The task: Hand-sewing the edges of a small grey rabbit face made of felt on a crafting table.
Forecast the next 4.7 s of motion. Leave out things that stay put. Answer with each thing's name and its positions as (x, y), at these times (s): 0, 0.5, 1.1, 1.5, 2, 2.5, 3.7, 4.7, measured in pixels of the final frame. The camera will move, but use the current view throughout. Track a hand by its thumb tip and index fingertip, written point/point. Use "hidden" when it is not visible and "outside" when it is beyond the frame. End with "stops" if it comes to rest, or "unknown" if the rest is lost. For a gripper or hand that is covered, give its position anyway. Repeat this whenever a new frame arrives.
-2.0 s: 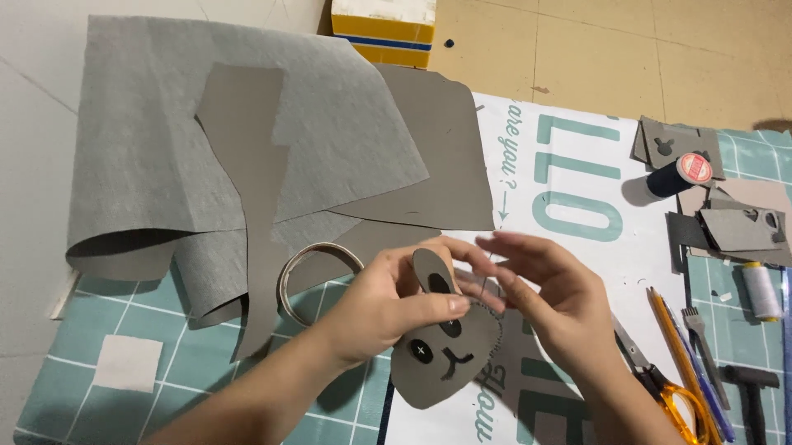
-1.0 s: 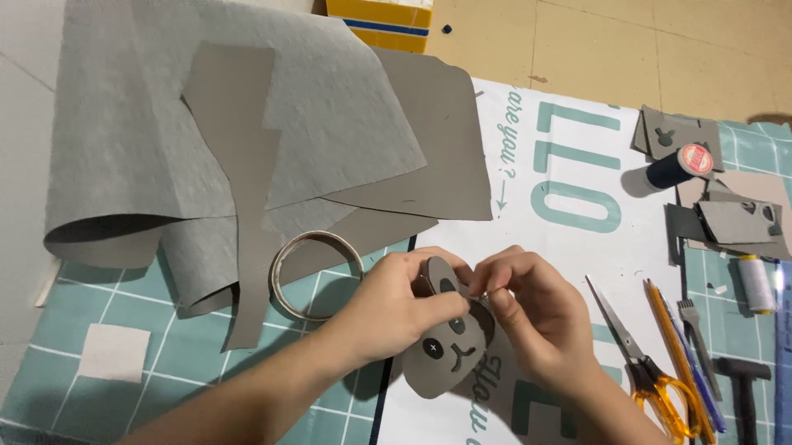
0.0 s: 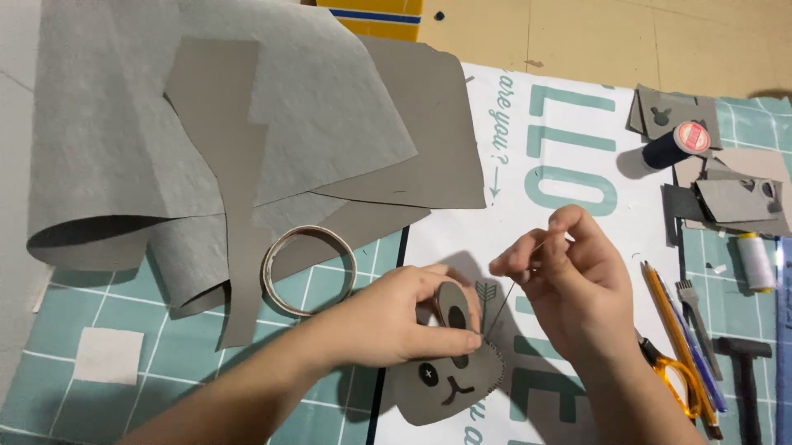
grey felt rabbit face: (449, 363) (445, 380) (448, 350) (447, 337) (469, 359) (467, 344) (460, 388) (475, 414)
needle with black thread: (530, 262) (591, 256) (589, 274) (476, 293) (500, 291) (484, 290) (519, 264) (510, 265)
left hand: (478, 343)/(475, 339) (473, 358)/(462, 351) (469, 322)/(449, 321) (466, 306)/(490, 278) (483, 319)/(465, 321) (474, 308)/(458, 312) (484, 367)/(497, 312) (496, 394)/(490, 382)
right hand: (555, 236)/(550, 237) (617, 212)/(644, 223) (644, 224)/(644, 216) (492, 299)/(485, 295) (511, 291)/(509, 292) (500, 297)/(507, 311) (524, 255)/(529, 258) (521, 274)/(524, 273)

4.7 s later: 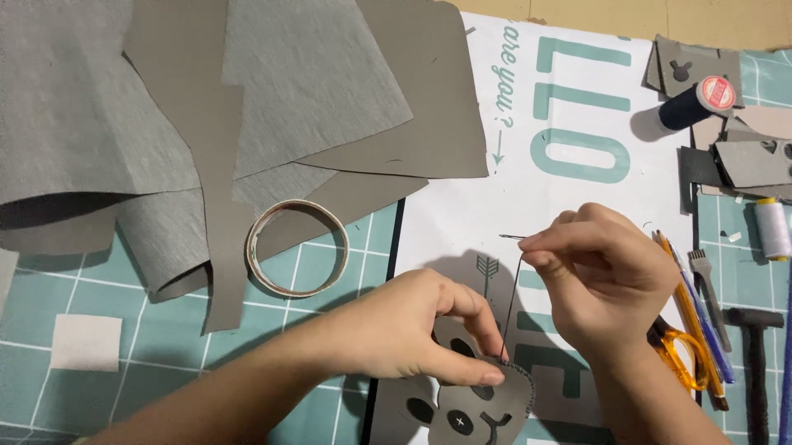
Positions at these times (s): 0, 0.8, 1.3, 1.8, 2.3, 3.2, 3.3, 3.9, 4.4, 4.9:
grey felt rabbit face: (476, 398) (476, 401) (470, 376) (460, 355) (448, 276) (462, 296) (461, 298) (467, 309) (482, 277) (463, 243)
needle with black thread: (515, 237) (527, 223) (541, 213) (553, 207) (466, 209) (498, 242) (496, 243) (493, 249) (548, 252) (516, 276)
left hand: (500, 377)/(492, 364) (495, 382)/(499, 373) (495, 352)/(488, 339) (487, 311)/(477, 315) (460, 231)/(455, 236) (474, 263)/(477, 251) (474, 265)/(476, 253) (485, 284)/(488, 278) (461, 251)/(471, 269) (461, 275)/(475, 282)
right hand: (527, 247)/(530, 246) (537, 226)/(547, 234) (560, 207)/(563, 212) (573, 190)/(570, 194) (489, 251)/(493, 258) (510, 235)/(507, 244) (512, 235)/(508, 242) (501, 246)/(496, 245) (594, 263)/(576, 250) (547, 285)/(539, 269)

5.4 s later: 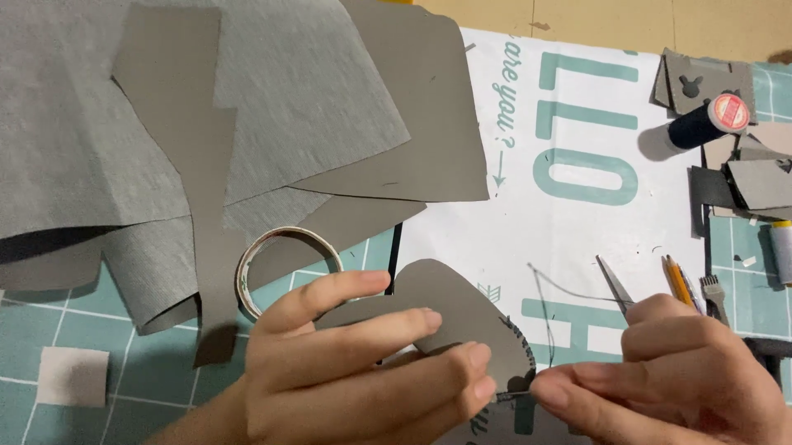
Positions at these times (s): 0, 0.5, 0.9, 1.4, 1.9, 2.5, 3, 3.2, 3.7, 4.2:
grey felt rabbit face: (460, 326) (462, 325) (461, 325) (489, 364) (454, 394) (435, 360) (449, 361) (446, 355) (440, 348) (446, 337)
needle with black thread: (517, 393) (516, 400) (513, 397) (512, 384) (490, 341) (484, 321) (480, 307) hidden hidden hidden
left hand: (474, 369)/(472, 389) (481, 379)/(481, 394) (480, 386)/(483, 394) (468, 364)/(481, 373) (471, 357)/(469, 349) (454, 307)/(453, 312) (469, 317)/(444, 322) (468, 313)/(433, 325) (453, 296)/(447, 298) (452, 290)/(459, 283)
right hand: (539, 403)/(549, 366) (528, 408)/(543, 377) (528, 406)/(540, 374) (551, 385)/(535, 355) (501, 338)/(495, 341) (489, 309)/(476, 297) (472, 311)/(475, 316) (475, 305)/(476, 310) (485, 300)/(471, 288) (481, 297)/(471, 280)

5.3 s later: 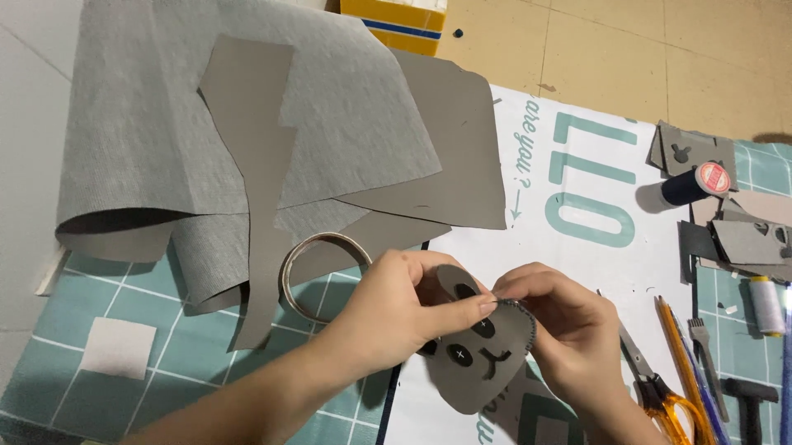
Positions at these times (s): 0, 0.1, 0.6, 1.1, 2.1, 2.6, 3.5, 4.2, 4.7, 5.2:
grey felt rabbit face: (479, 342) (474, 338) (461, 340) (452, 337) (476, 353) (470, 367) (468, 397) (464, 368) (468, 364) (468, 374)
needle with black thread: (499, 300) (499, 301) (501, 304) (507, 291) (516, 286) (502, 321) (551, 287) (541, 309) (501, 307) (543, 293)
left hand: (494, 301)/(478, 308) (491, 296)/(474, 306) (484, 298)/(480, 301) (478, 297)/(479, 297) (488, 306)/(478, 318) (482, 334)/(473, 335) (491, 352)/(474, 363) (484, 319)/(462, 332) (482, 323)/(467, 334) (486, 333)/(466, 335)
right hand: (507, 309)/(499, 302) (513, 298)/(497, 288) (554, 287)/(542, 330) (596, 263)/(584, 263) (549, 300)/(548, 285) (525, 320)/(519, 334) (582, 273)/(579, 270) (557, 310)/(567, 270) (519, 318)/(513, 310) (533, 304)/(526, 271)

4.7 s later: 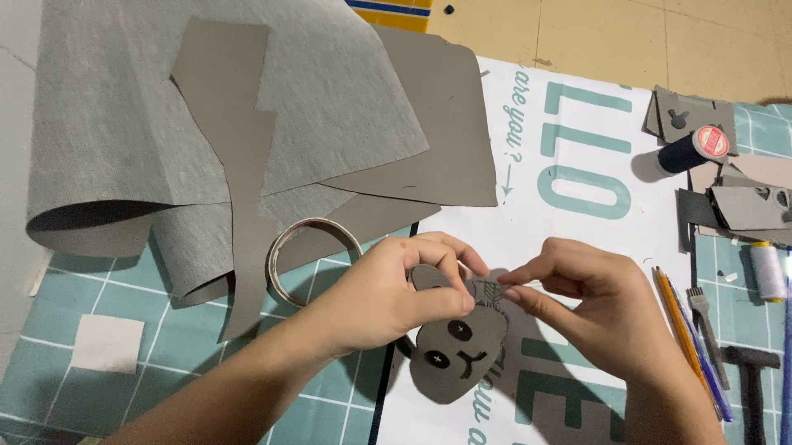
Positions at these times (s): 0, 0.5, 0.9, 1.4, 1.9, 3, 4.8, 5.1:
grey felt rabbit face: (455, 342) (456, 352) (463, 360) (465, 387) (470, 397) (477, 377) (459, 306) (459, 311)
needle with black thread: (491, 283) (533, 267) (536, 277) (607, 253) (608, 252) (675, 327) hidden (571, 227)
left hand: (469, 300)/(454, 312) (474, 309)/(453, 313) (476, 314)/(457, 318) (478, 347)/(468, 347) (483, 364)/(493, 340) (492, 346)/(499, 340) (458, 269)/(468, 267) (466, 280)/(471, 271)
right hand: (510, 294)/(503, 286) (522, 279)/(515, 245) (547, 262)/(562, 267) (632, 228)/(641, 242) (631, 232)/(638, 246) (790, 283)/(756, 274) unknown

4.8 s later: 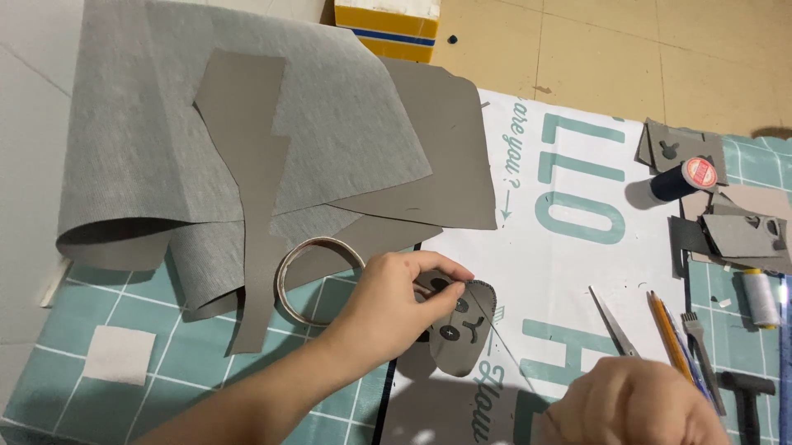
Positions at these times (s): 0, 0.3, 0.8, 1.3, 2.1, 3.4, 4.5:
grey felt rabbit face: (459, 323) (460, 328) (454, 324) (454, 318) (458, 279) (480, 333) (478, 323)
needle with black thread: hidden (566, 250) (506, 263) (500, 263) (513, 260) (518, 281) hidden
left hand: (459, 287)/(468, 285) (467, 298)/(471, 289) (471, 290)/(465, 277) (473, 295)/(473, 259) (457, 265)/(436, 207) (485, 301)/(463, 313) (474, 272)/(467, 314)

